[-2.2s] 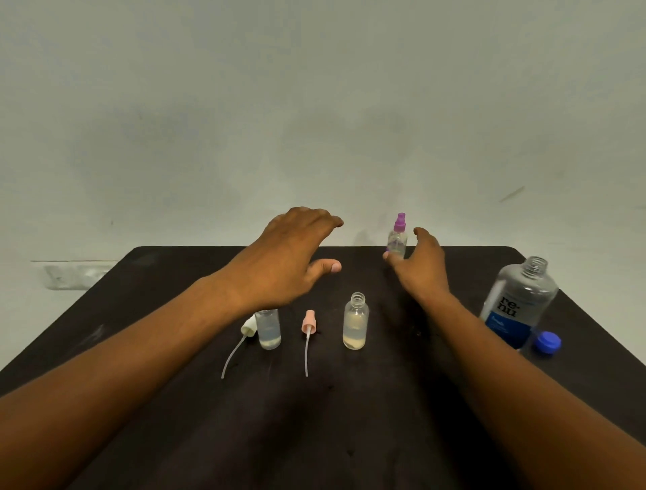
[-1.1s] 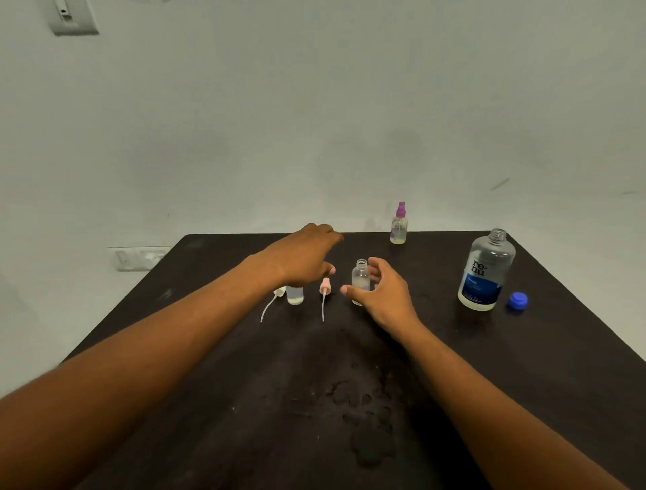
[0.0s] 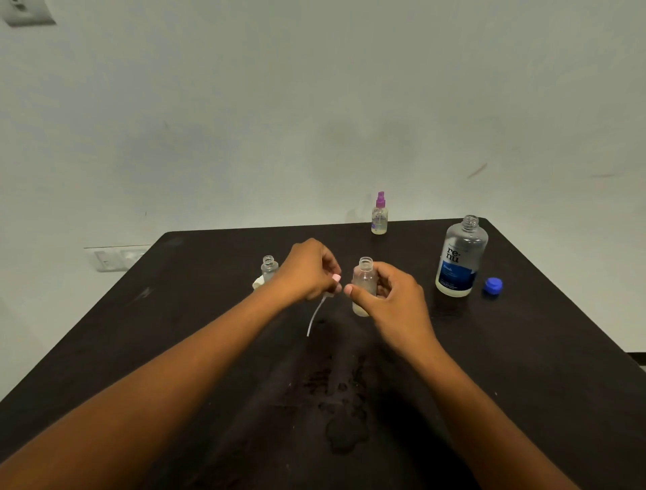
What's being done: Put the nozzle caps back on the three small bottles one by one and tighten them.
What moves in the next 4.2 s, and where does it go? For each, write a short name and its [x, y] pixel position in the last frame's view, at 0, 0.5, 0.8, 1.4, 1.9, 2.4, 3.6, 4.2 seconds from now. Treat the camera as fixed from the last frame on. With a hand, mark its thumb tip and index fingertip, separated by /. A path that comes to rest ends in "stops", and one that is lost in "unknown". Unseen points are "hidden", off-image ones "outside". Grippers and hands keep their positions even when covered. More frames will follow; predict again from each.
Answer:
small clear bottle: [364, 286] [368, 403] [355, 469] [356, 444] [365, 435] [364, 430] [352, 456] [346, 345]
pink spray nozzle cap: [335, 280] [310, 280] [291, 288] [334, 383] [340, 385] [347, 391] [334, 385] [343, 300]
left hand: [336, 290]/[337, 277] [326, 294]/[311, 259] [321, 307]/[294, 259] [344, 390]/[329, 345] [351, 383]/[339, 347] [347, 377]/[357, 325] [362, 387]/[355, 386] [311, 294]/[313, 256]
right hand: [346, 288]/[353, 276] [337, 397]/[342, 387] [320, 458]/[324, 445] [318, 432]/[318, 406] [323, 419]/[327, 387] [321, 415]/[330, 373] [308, 451]/[312, 387] [324, 335]/[330, 311]

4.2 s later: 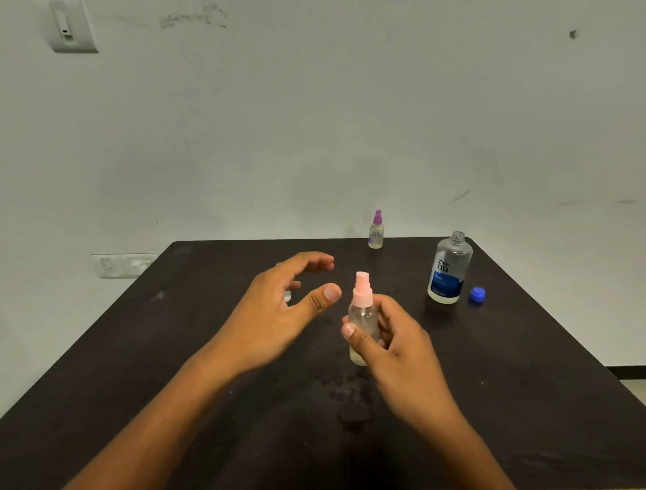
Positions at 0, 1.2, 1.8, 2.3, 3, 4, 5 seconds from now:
small clear bottle: [362, 328] [334, 237] stops
pink spray nozzle cap: [362, 290] [336, 221] stops
small clear bottle: [287, 294] [287, 294] [287, 294] [279, 275] [308, 311] [346, 364] [358, 347]
white spray nozzle cap: hidden [269, 287] [269, 287] [268, 289] [289, 280] [352, 289] [356, 279]
left hand: [340, 283]/[335, 256] [289, 236]/[289, 229] [273, 266]/[275, 262] [277, 279]/[278, 273] [294, 287]/[300, 269] [360, 300]/[360, 263] [363, 288]/[369, 256]
right hand: [344, 321]/[349, 302] [327, 239]/[338, 228] [277, 290]/[288, 260] [274, 287]/[278, 271] [301, 322]/[305, 301] [330, 349]/[336, 321] [334, 335]/[342, 305]

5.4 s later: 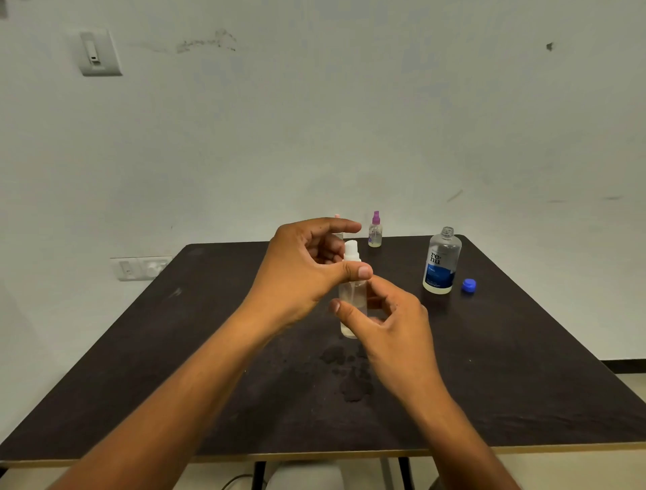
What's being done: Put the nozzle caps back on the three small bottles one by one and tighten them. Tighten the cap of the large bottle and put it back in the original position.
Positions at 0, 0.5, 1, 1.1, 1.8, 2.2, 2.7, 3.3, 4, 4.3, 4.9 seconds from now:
small clear bottle: [352, 303] [353, 306] [352, 307] [350, 314] [345, 316] [332, 287] [314, 255] [305, 244] stops
white spray nozzle cap: [351, 254] [351, 255] [351, 256] [350, 263] [345, 264] [331, 251] [313, 231] [303, 226] stops
left hand: [364, 267]/[358, 222] [364, 264]/[353, 259] [356, 270]/[354, 265] [351, 274]/[359, 268] [336, 266]/[358, 267] [309, 269]/[305, 242] [289, 255]/[277, 227] [281, 250]/[273, 228] [282, 252]/[271, 226] [321, 264]/[309, 232] [434, 283]/[417, 241]
right hand: [335, 303]/[339, 276] [337, 302]/[337, 277] [337, 304]/[333, 281] [338, 306]/[330, 286] [334, 309]/[326, 288] [316, 285]/[322, 265] [304, 255]/[310, 243] [298, 244]/[304, 236] [315, 262]/[333, 245] [362, 283]/[386, 257] [474, 301]/[505, 268]

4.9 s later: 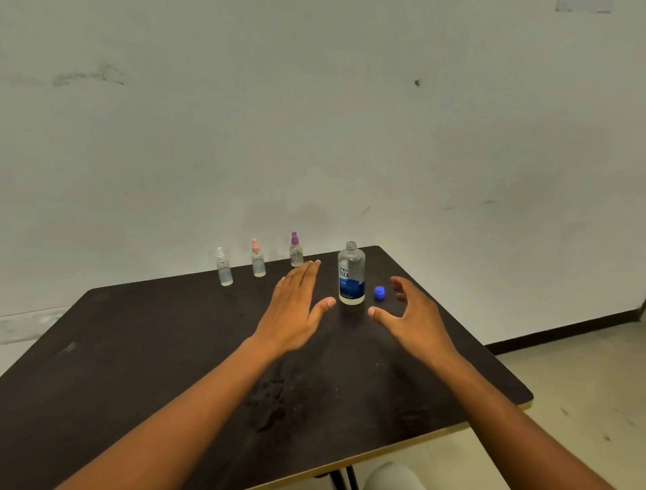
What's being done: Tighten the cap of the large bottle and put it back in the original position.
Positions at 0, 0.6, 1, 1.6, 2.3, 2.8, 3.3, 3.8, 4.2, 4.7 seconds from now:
large clear Renu bottle with blue label: [351, 274] [351, 274] [351, 273] [334, 277] [297, 288] [288, 294] [286, 301] [272, 313] [257, 318] [248, 316]
blue bottle cap: [380, 292] [380, 292] [380, 292] [374, 288] [308, 232] [288, 244] [282, 247] [272, 266] [252, 267] [241, 264]
left hand: [333, 297]/[316, 259] [366, 286]/[335, 254] [363, 281]/[348, 260] [346, 285]/[332, 258] [314, 298]/[294, 258] [306, 303]/[285, 260] [302, 309]/[286, 267] [290, 319]/[270, 282] [273, 323]/[253, 282] [266, 323]/[244, 281]
right hand: [369, 309]/[394, 274] [373, 300]/[393, 271] [372, 292]/[384, 265] [369, 291]/[365, 284] [307, 241]/[300, 220] [289, 251]/[274, 234] [269, 257]/[279, 246] [258, 262]/[277, 252] [243, 266]/[251, 256] [231, 268]/[246, 258]

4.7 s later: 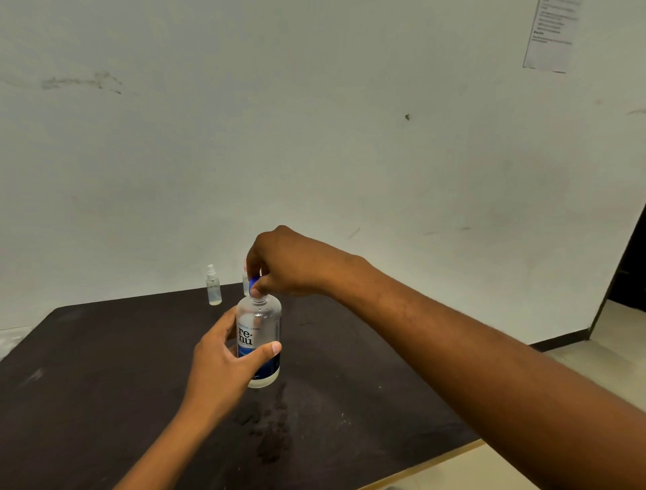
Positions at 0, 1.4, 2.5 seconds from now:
large clear Renu bottle with blue label: [258, 338] [256, 325] [319, 262]
blue bottle cap: [256, 285] [255, 274] [321, 229]
left hand: [279, 346]/[256, 303] [278, 326]/[253, 297] [288, 299]/[260, 266]
right hand: [249, 289]/[261, 279] [240, 282]/[261, 266] [312, 252]/[322, 222]

